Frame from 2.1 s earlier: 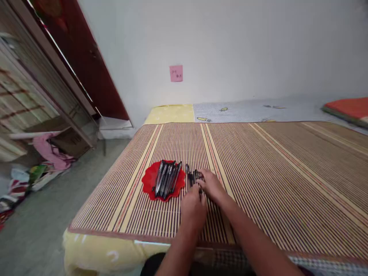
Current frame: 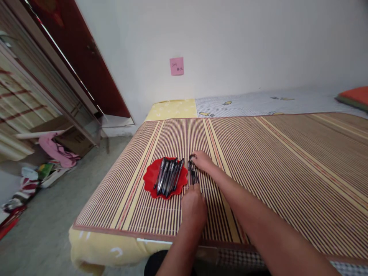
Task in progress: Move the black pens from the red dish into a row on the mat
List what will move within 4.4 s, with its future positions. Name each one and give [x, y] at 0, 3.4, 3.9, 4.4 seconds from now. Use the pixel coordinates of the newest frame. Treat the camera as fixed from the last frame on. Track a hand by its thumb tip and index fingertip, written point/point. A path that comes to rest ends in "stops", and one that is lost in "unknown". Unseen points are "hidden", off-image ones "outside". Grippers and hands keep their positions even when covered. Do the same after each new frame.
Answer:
right hand: [192, 159]/[190, 156] outside/[217, 267] [221, 255]/[215, 245] outside/[209, 266]

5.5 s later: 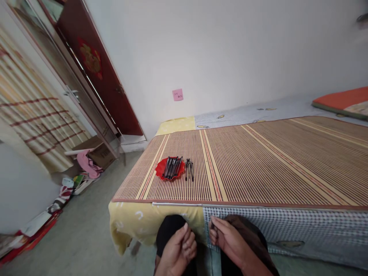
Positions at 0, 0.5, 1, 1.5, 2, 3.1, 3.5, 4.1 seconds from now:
black pen: [179, 166] [179, 166] [179, 166] [179, 166] [181, 162] [203, 169] [196, 169] [197, 172]
left hand: [187, 223]/[186, 238] [194, 198]/[193, 211] [194, 156]/[198, 165] [198, 167]/[200, 178] [185, 162]/[188, 170] [202, 168]/[202, 175] [199, 168]/[199, 169] [199, 173]/[200, 175]
right hand: [211, 215]/[211, 225] [205, 219]/[205, 229] [207, 193]/[206, 201] [184, 155]/[184, 157] [184, 152]/[185, 151] [206, 158]/[208, 162] [207, 157]/[206, 162] [199, 161]/[204, 167]

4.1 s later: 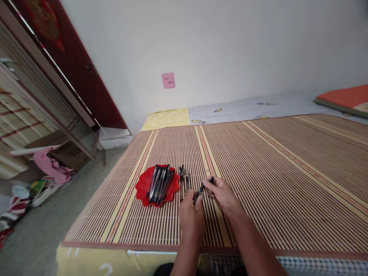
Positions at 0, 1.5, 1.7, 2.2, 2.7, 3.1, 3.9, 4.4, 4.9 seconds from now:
black pen: [198, 195] [202, 199] [202, 200] [205, 204] [199, 196] [199, 196] [198, 196] [201, 196] [201, 197]
thin pen refill: hidden hidden hidden [222, 183] [211, 186] [210, 186] [207, 185] [213, 191] [208, 202]
black pen cap: [211, 180] [210, 181] [211, 180] [244, 175] [228, 175] [227, 174] [223, 173] [220, 175] [208, 181]
left hand: [200, 195]/[202, 198] [202, 191]/[203, 201] [203, 191]/[203, 202] [213, 202]/[207, 211] [209, 196]/[202, 199] [207, 193]/[202, 202] [207, 195]/[200, 200] [200, 193]/[204, 200] [199, 196]/[205, 197]
right hand: [202, 180]/[207, 185] [202, 181]/[201, 183] [202, 180]/[201, 181] [233, 167]/[237, 172] [219, 169]/[221, 172] [218, 170]/[218, 172] [214, 172]/[213, 171] [209, 174]/[210, 177] [199, 182]/[201, 185]

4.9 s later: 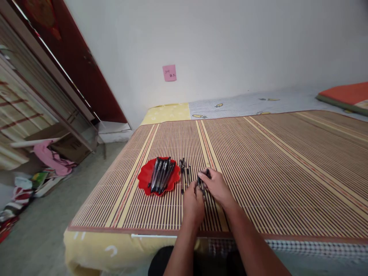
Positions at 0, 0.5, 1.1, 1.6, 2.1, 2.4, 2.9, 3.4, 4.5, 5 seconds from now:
black pen: [201, 187] [190, 179] [190, 179] [189, 177] stops
thin pen refill: [207, 192] [204, 193] [201, 187] [195, 177] [195, 178] hidden hidden hidden hidden hidden
black pen cap: [208, 172] [211, 172] [208, 169] [200, 161] [198, 162] [200, 159] [198, 162] [195, 155] [189, 158] [190, 159]
left hand: [199, 187]/[204, 187] [188, 183]/[191, 180] [194, 184]/[196, 185] [191, 185]/[193, 181] [189, 184]/[192, 182] [188, 183]/[192, 183] [201, 191]/[200, 182] [196, 193]/[200, 186] [195, 190]/[197, 185] [197, 192]/[197, 185]
right hand: [199, 173]/[201, 176] [202, 171]/[204, 175] [201, 168]/[204, 173] [194, 162]/[196, 166] [193, 163]/[195, 167] [196, 160]/[196, 163] [191, 165]/[193, 165] [193, 155]/[191, 156] [190, 158]/[185, 158] [189, 161]/[186, 159]

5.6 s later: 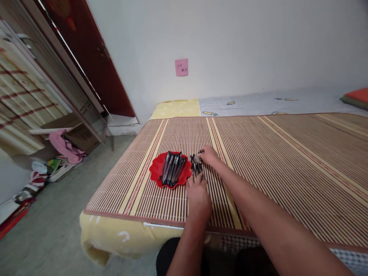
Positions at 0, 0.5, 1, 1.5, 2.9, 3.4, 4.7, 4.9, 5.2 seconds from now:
black pen: hidden hidden hidden [169, 166] [169, 166] [167, 167] [225, 172] [223, 175] [226, 182]
left hand: [204, 188]/[209, 181] [203, 188]/[209, 180] [213, 191]/[222, 197] [217, 189]/[226, 192] [221, 180]/[225, 173] [167, 173]/[166, 170] [221, 183]/[218, 187] [223, 185]/[220, 186] [224, 187]/[222, 193]
right hand: [199, 155]/[199, 154] [204, 156]/[202, 158] [219, 171]/[201, 178] [223, 171]/[209, 176] [227, 172]/[213, 175] [224, 170]/[209, 175] [225, 167]/[218, 170] unknown

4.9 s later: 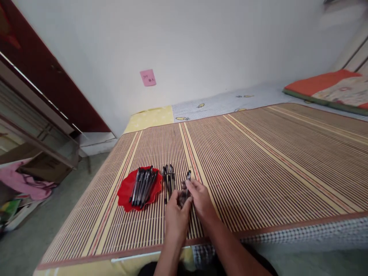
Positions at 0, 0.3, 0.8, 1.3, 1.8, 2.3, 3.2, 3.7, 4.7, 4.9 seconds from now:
black pen: [187, 187] [190, 194] [184, 191] [185, 190] [184, 195] [181, 194] [184, 202] [179, 198] [178, 193] [180, 191]
black pen cap: hidden [197, 172] [198, 179] [200, 181] [197, 182] [194, 184] [198, 183] [220, 175] [201, 181] [202, 181]
thin pen refill: hidden hidden hidden hidden hidden hidden hidden [204, 185] [193, 194] [194, 194]
left hand: [190, 196]/[188, 197] [191, 198]/[190, 204] [186, 196]/[182, 200] [183, 193]/[185, 203] [185, 193]/[186, 200] [187, 192]/[185, 199] [187, 196]/[187, 206] [183, 194]/[182, 197] [177, 212]/[183, 201] [176, 206]/[184, 203]

